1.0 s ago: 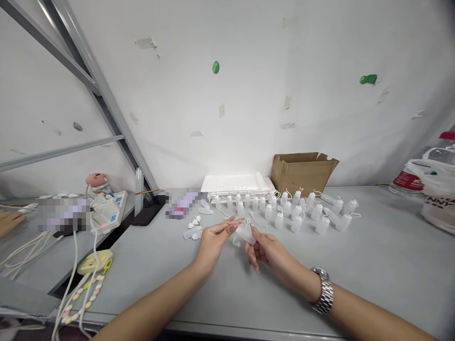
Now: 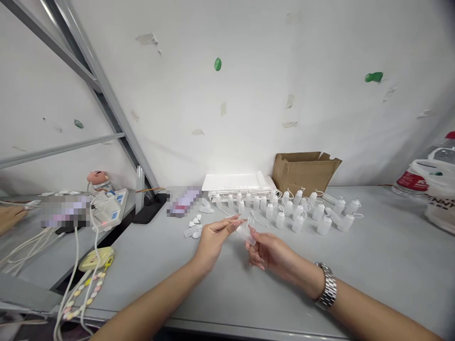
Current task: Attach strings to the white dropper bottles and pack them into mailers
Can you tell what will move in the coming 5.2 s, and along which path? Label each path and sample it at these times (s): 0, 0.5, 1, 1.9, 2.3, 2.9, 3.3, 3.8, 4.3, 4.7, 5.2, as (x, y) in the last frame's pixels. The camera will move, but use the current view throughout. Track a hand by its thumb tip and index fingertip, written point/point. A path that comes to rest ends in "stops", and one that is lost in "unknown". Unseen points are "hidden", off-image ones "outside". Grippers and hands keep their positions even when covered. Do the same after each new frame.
left hand: (238, 221)/(243, 221) (220, 208)/(230, 208) (228, 218)/(231, 206) (226, 215)/(230, 217) (230, 218)/(233, 220) (230, 218)/(234, 221) (231, 219)/(235, 220) (231, 218)/(236, 222) (231, 217)/(236, 223) (233, 219)/(237, 224) (236, 221)/(238, 213)
right hand: (251, 226)/(249, 250) (249, 227)/(252, 254) (245, 229)/(247, 255) (248, 227)/(251, 251) (251, 226)/(252, 247) (249, 226)/(252, 248) (248, 231)/(254, 252) (246, 236)/(253, 254) (245, 235)/(253, 253) stops

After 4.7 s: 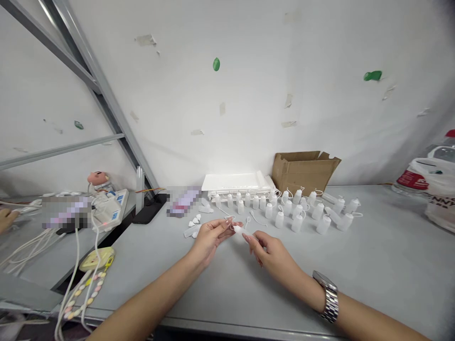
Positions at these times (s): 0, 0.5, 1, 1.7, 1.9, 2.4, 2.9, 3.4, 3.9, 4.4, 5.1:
white dropper bottle with cap and string: (242, 232) (242, 227) (227, 207) (229, 202) (229, 202) (220, 202) stops
white capped dropper bottle: (240, 207) (240, 207) (240, 207) (240, 207) (240, 207) (240, 207) (240, 207) (228, 206) (234, 208) (253, 195) (260, 200)
left hand: (232, 219)/(236, 223) (235, 221)/(237, 213) (233, 208)/(229, 196) (232, 209)/(228, 202) (234, 207)/(229, 200) (220, 214)/(214, 206) (190, 231)/(191, 229) (203, 209)/(206, 201) (202, 208)/(204, 202) (198, 207)/(200, 203) (198, 209)/(200, 207)
right hand: (245, 234)/(253, 252) (246, 231)/(250, 247) (245, 233)/(239, 238) (241, 246)/(234, 246) (241, 248)/(234, 248) (240, 251)/(233, 253) (242, 225)/(246, 226) (241, 222)/(240, 223) (249, 225)/(243, 224) (263, 202)/(266, 208) (265, 197)/(266, 201)

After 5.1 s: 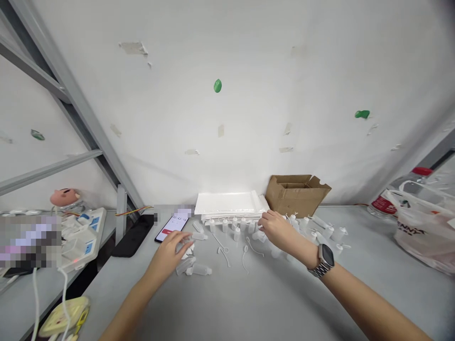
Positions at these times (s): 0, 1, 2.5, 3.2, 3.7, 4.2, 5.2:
translucent dropper bottle: (202, 270) (241, 256) (248, 259) (249, 264) (250, 259) (253, 264) (251, 258)
thin white plastic string: (244, 256) (251, 261) (246, 252) (253, 258) (247, 250) (256, 249) (251, 243)
left hand: (193, 242)/(193, 237) (242, 261)/(237, 248) (243, 247)/(246, 248) (249, 255)/(252, 255) (245, 251)/(249, 251) (250, 251)/(257, 268) (248, 251)/(257, 250)
right hand: (262, 225)/(263, 231) (246, 260)/(240, 251) (246, 266)/(246, 271) (254, 272)/(247, 265) (250, 262)/(247, 269) (261, 269)/(254, 272) (256, 254)/(252, 264)

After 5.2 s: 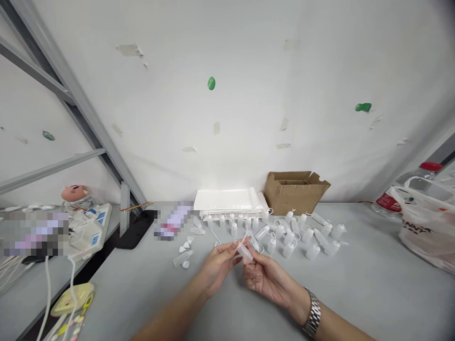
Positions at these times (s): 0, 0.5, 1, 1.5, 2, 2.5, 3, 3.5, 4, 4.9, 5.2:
white dropper cap: (190, 240) (190, 240) (190, 240) (190, 240) (186, 245) (197, 245) (225, 237) (231, 247) stops
left hand: (240, 244)/(250, 244) (239, 247)/(247, 249) (236, 239)/(249, 246) (235, 249)/(238, 249) (186, 248)/(191, 244) (199, 244)/(198, 243) (227, 234)/(230, 232) (235, 246)/(236, 245) stops
right hand: (249, 248)/(244, 258) (244, 255)/(244, 267) (248, 251)/(240, 263) (247, 254)/(240, 266) (246, 254)/(238, 265) (246, 252)/(239, 265) (243, 258)/(238, 263) (241, 260)/(242, 266) (248, 249)/(243, 266) (244, 255)/(244, 270) (245, 251)/(239, 265)

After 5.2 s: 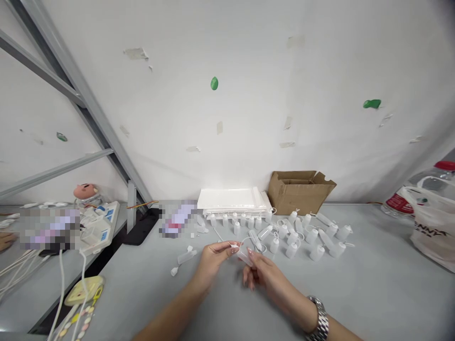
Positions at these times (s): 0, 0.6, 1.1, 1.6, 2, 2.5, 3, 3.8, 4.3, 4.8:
translucent dropper bottle: (244, 256) (241, 258) (244, 264) (253, 241) (248, 250) (247, 259) (247, 258) (245, 254) (245, 253) (244, 258)
thin white plastic string: (245, 242) (240, 257) (235, 274) (238, 246) (237, 247) (236, 248) (236, 247) (235, 246) (233, 245) (229, 257)
white dropper cap: (235, 247) (234, 249) (237, 253) (248, 233) (239, 247) (237, 255) (237, 254) (236, 252) (236, 249) (234, 255)
left hand: (237, 247)/(240, 245) (237, 247)/(238, 247) (238, 251)/(239, 253) (235, 242)/(244, 250) (230, 242)/(234, 246) (230, 241)/(238, 249) (230, 241)/(240, 248) (232, 241)/(243, 251) (233, 244)/(236, 248) (229, 249)/(231, 262)
right hand: (247, 250)/(241, 264) (244, 255)/(245, 264) (248, 262)/(244, 276) (256, 241)/(254, 249) (252, 250)/(250, 252) (247, 259)/(247, 259) (248, 259)/(246, 259) (248, 257)/(245, 255) (250, 254)/(248, 256) (249, 259)/(246, 261)

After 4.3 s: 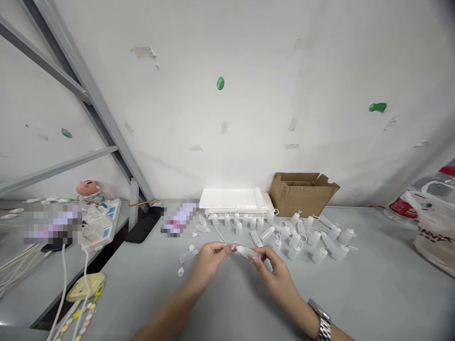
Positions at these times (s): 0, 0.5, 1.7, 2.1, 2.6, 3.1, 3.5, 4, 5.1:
thin white plastic string: (235, 245) (231, 257) hidden hidden hidden hidden hidden hidden hidden
translucent dropper bottle: (203, 228) (203, 228) (203, 228) (203, 228) (204, 229) (202, 228) (237, 248) (240, 253) (241, 254)
thin white plastic string: hidden hidden (225, 253) (225, 253) (222, 246) (249, 251) (251, 251) (254, 255) (255, 256)
left hand: (236, 244)/(239, 248) (232, 249)/(233, 262) (204, 264)/(204, 261) (196, 255)/(198, 254) (199, 235)/(205, 228) (201, 231)/(207, 227) (240, 254)/(241, 242) (241, 259)/(244, 244) (240, 260)/(245, 245)
right hand: (253, 255)/(250, 256) (252, 259)/(248, 261) (244, 268)/(240, 268) (239, 256)/(231, 256) (222, 240)/(222, 244) (252, 238)/(251, 241) (249, 246)/(248, 250) (248, 248)/(245, 254) (249, 251)/(246, 258)

